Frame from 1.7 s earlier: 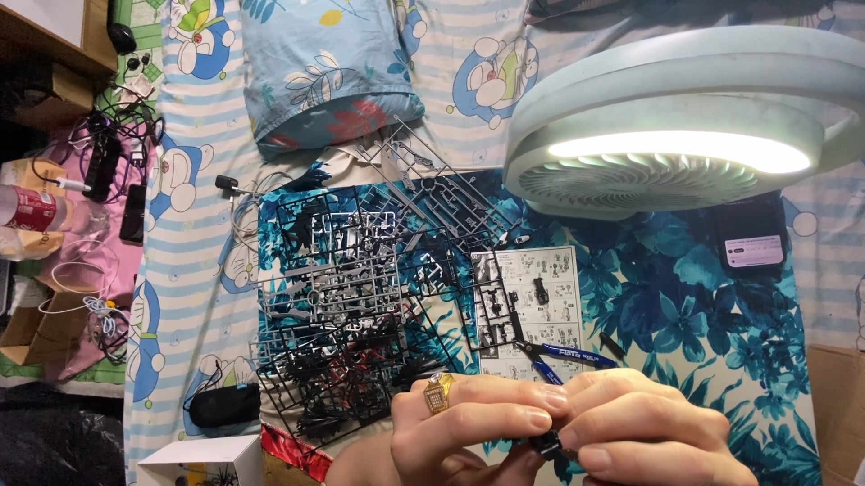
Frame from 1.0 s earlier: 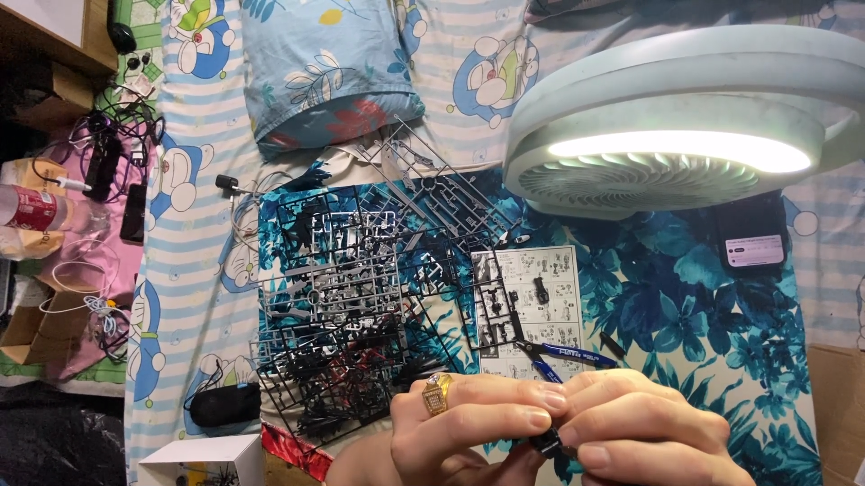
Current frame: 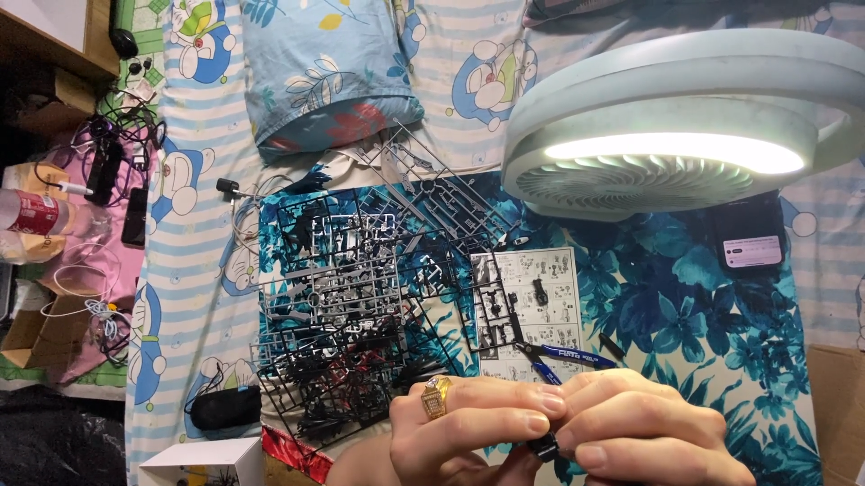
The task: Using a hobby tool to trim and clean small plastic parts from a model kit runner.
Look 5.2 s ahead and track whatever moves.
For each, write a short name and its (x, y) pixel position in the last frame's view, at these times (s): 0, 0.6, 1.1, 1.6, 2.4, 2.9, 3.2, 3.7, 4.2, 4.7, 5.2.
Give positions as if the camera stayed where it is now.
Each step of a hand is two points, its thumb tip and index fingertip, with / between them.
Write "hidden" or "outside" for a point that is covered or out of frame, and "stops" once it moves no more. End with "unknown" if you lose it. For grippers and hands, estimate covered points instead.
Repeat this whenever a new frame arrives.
left hand: (543, 448)/(538, 426) (546, 449)/(539, 428) (540, 442)/(542, 412) (541, 444)/(543, 414) (540, 443)/(541, 419) (539, 443)/(542, 419) (537, 443)/(544, 417) (543, 438)/(543, 416) (556, 442)/(542, 419) (556, 446)/(548, 414) (544, 446)/(548, 407)
right hand: (596, 482)/(583, 455) (627, 479)/(597, 457) (600, 471)/(590, 447) (590, 473)/(585, 445) (590, 475)/(583, 452) (591, 476)/(587, 451) (589, 476)/(580, 452) (595, 478)/(581, 459) (605, 479)/(595, 455) (597, 475)/(586, 444) (597, 477)/(584, 441)

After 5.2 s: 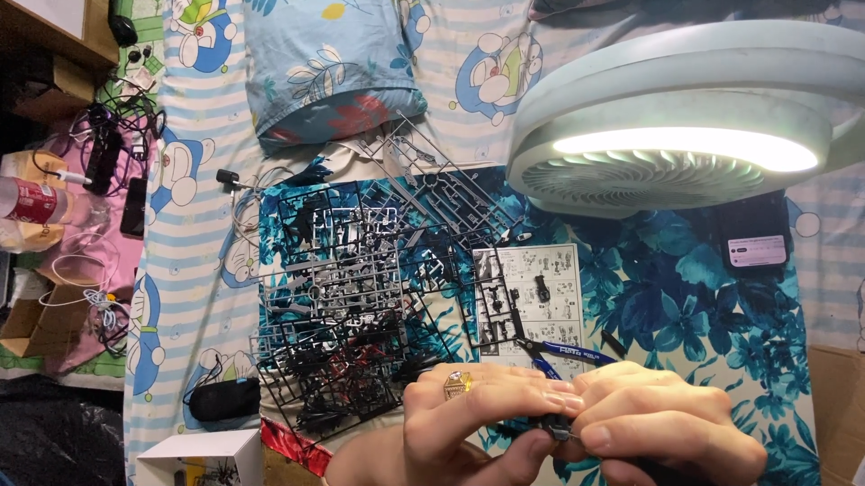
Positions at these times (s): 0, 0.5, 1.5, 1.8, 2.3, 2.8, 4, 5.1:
black-handled hobby knife: (657, 468) (658, 471) (656, 468) (659, 468) (658, 465) (657, 468) (665, 451) (664, 457)
left hand: (552, 441)/(557, 402) (557, 441)/(558, 403) (555, 442)/(560, 402) (553, 439)/(557, 405) (555, 442)/(556, 405) (553, 439)/(555, 404) (544, 415)/(564, 394) (547, 421)/(568, 400)
right hand: (604, 473)/(591, 437) (604, 470)/(589, 439) (598, 469)/(590, 440) (599, 470)/(593, 438) (598, 463)/(596, 431) (598, 467)/(592, 436) (596, 439)/(589, 414) (598, 454)/(589, 425)

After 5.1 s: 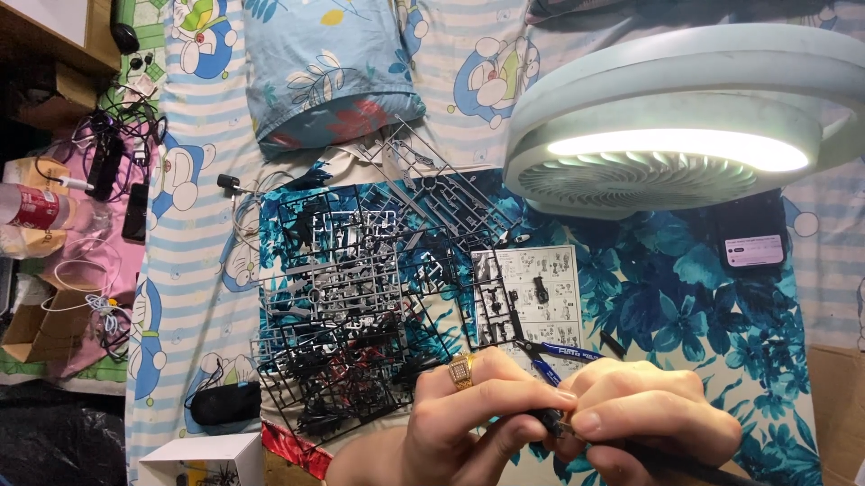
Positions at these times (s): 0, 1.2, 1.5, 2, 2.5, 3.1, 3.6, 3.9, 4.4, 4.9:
small black plastic model part: (551, 421) (545, 402) (548, 409) (547, 413) (552, 419) (550, 418) (552, 416) (556, 419) stops
black-handled hobby knife: (660, 458) (686, 467) (693, 470) (699, 461) (698, 470) (672, 470) (664, 470) (673, 471) (682, 468) (686, 473)
left hand: (544, 423)/(564, 402) (553, 413)/(554, 384) (555, 421)/(554, 388) (554, 427)/(550, 395) (559, 433)/(543, 408) (557, 430)/(545, 412) (554, 429)/(547, 418) (558, 426)/(547, 422) (555, 437)/(555, 434) (549, 446)/(552, 450)
right hand: (595, 455)/(585, 426) (637, 450)/(627, 410) (663, 473)/(645, 416) (653, 442)/(644, 398) (641, 442)/(618, 413) (609, 449)/(592, 417) (593, 448)/(588, 421) (607, 446)/(617, 415) (615, 434)/(617, 409) (624, 452)/(615, 419)

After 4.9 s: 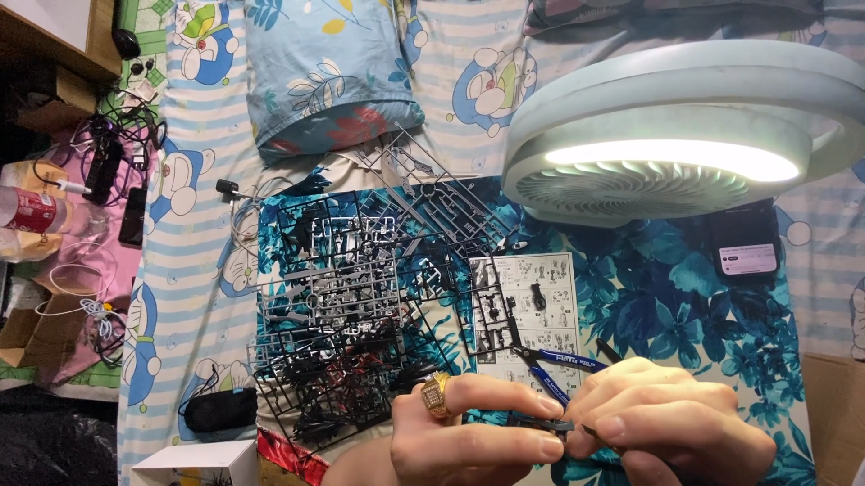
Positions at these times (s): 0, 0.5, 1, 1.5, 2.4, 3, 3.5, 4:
small black plastic model part: (547, 425) (552, 431) (558, 430) (555, 423) (522, 459) (507, 468) (503, 483) hidden
black-handled hobby knife: (676, 472) (669, 477) (663, 473) (669, 473) outside outside outside hidden
left hand: (543, 448)/(546, 451) (544, 467)/(555, 455) (551, 444)/(545, 443) (548, 438)/(535, 418) (520, 473)/(505, 455) (499, 468)/(501, 454) (491, 483)/(494, 469) outside
right hand: (615, 453)/(607, 421) (600, 466)/(598, 429) (598, 462)/(593, 429) (600, 438)/(585, 417) (602, 477)/(588, 457) (612, 439)/(590, 414) (571, 461)/(557, 456) outside/(515, 483)

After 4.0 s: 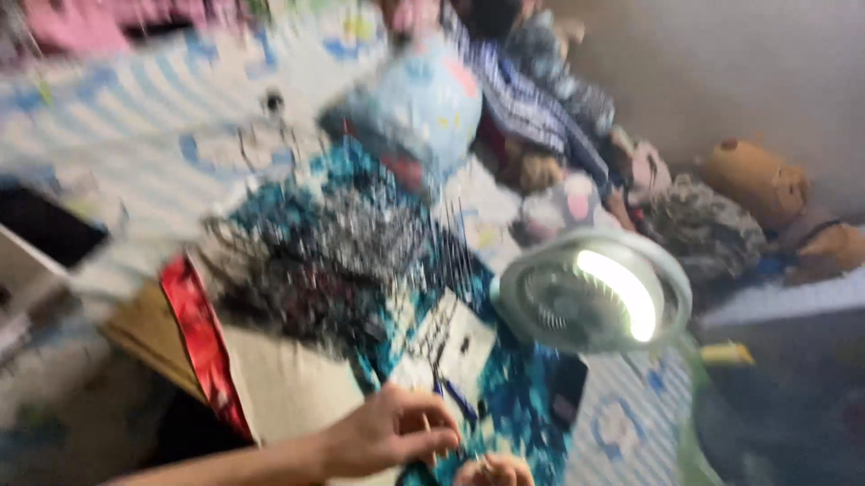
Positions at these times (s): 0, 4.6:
left hand: (452, 445)/(451, 448) outside
right hand: (497, 464)/(494, 461) outside/(787, 428)

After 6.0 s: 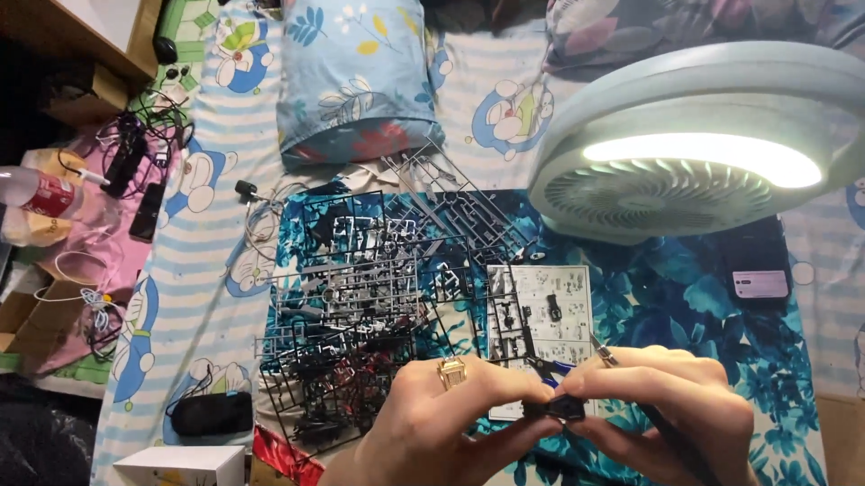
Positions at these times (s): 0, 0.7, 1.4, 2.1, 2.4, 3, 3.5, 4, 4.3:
small black plastic model part: (564, 406) (553, 421) (551, 431) (556, 429) (557, 428) (558, 424) (561, 417) (557, 415) (556, 392)
black-handled hobby knife: (662, 425) (765, 423) (701, 447) (687, 449) (684, 444) (713, 429) (662, 436) (664, 434) (662, 414)
left hand: (549, 426)/(544, 396) (545, 444)/(545, 412) (548, 450)/(546, 414) (549, 447)/(545, 416) (545, 444)/(548, 419) (549, 441)/(549, 410) (533, 420)/(551, 406) (547, 458)/(556, 397) (544, 420)/(550, 378)
right hand: (569, 433)/(572, 392) (738, 422)/(656, 403) (628, 448)/(608, 433) (611, 447)/(596, 436) (613, 454)/(596, 434) (657, 431)/(623, 420) (575, 462)/(570, 404) (574, 447)/(572, 403) (571, 420)/(574, 378)

